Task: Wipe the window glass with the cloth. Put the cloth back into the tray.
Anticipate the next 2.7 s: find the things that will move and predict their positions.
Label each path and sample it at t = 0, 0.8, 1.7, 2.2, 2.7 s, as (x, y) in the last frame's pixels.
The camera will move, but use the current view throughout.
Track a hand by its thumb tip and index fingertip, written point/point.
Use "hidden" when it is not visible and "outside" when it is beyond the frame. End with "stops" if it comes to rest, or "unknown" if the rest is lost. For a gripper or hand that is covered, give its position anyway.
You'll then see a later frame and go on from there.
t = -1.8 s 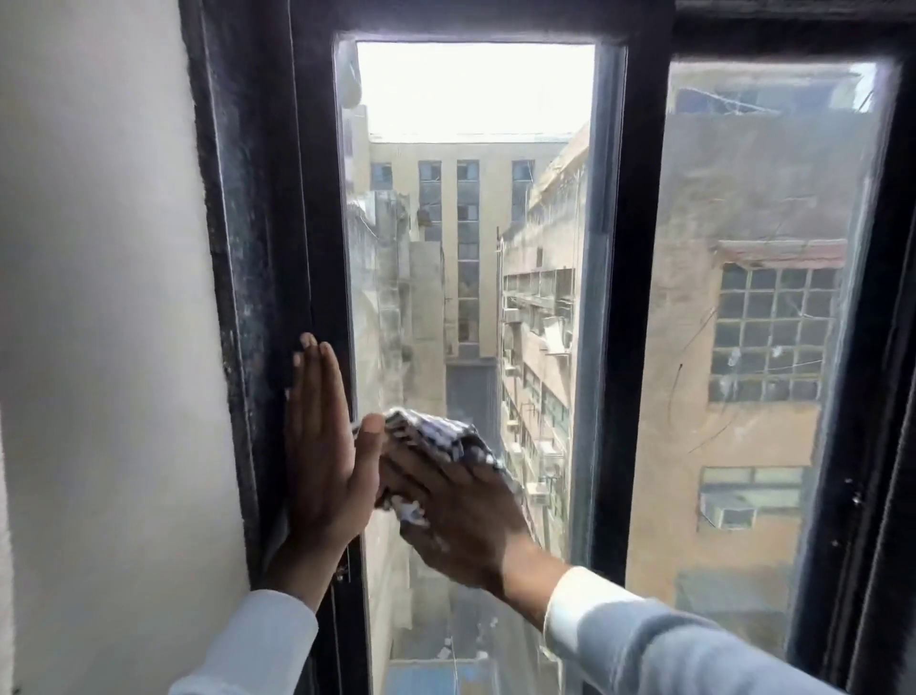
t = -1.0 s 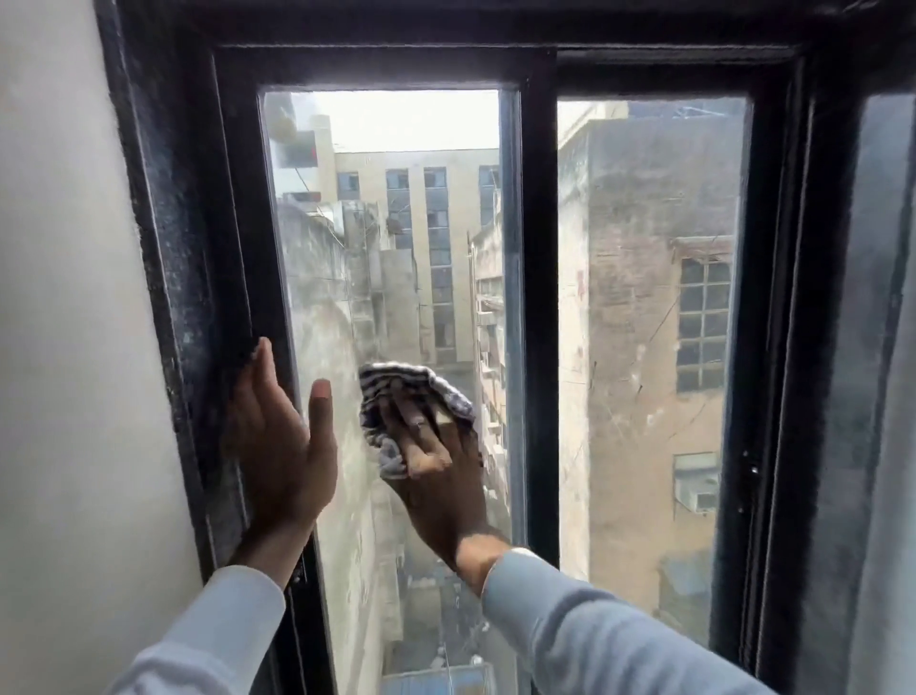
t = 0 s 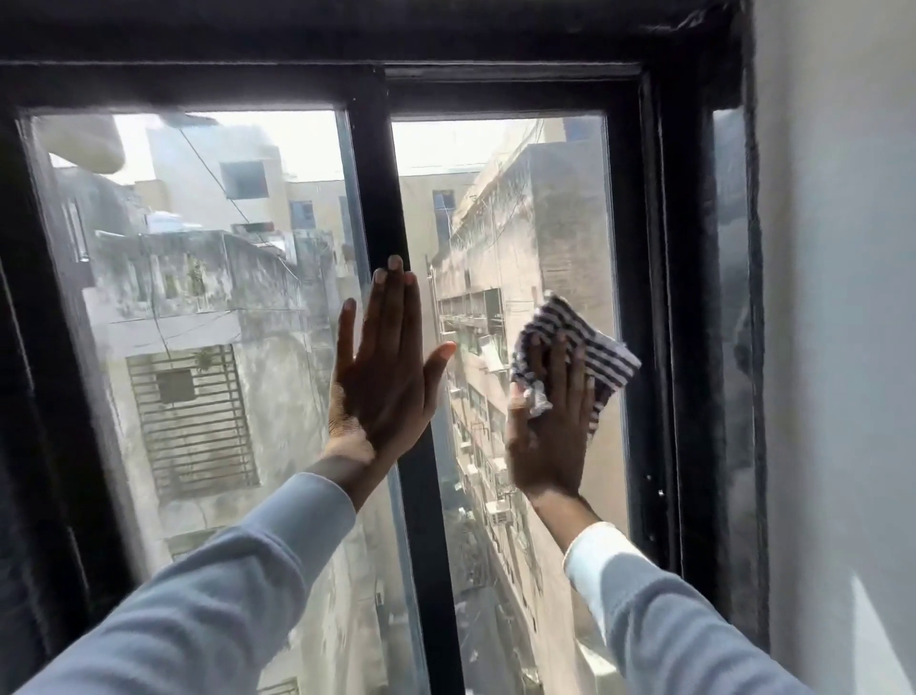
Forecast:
blue and white checked cloth: (572, 361) (549, 322) (512, 392) (609, 450) outside
left hand: (440, 339)/(399, 272) (442, 341)/(399, 271) (458, 342)/(404, 275) (519, 348)/(564, 376) outside
right hand: (525, 386)/(562, 341) (504, 366)/(518, 313) (501, 374)/(465, 383) (702, 353)/(594, 393) outside

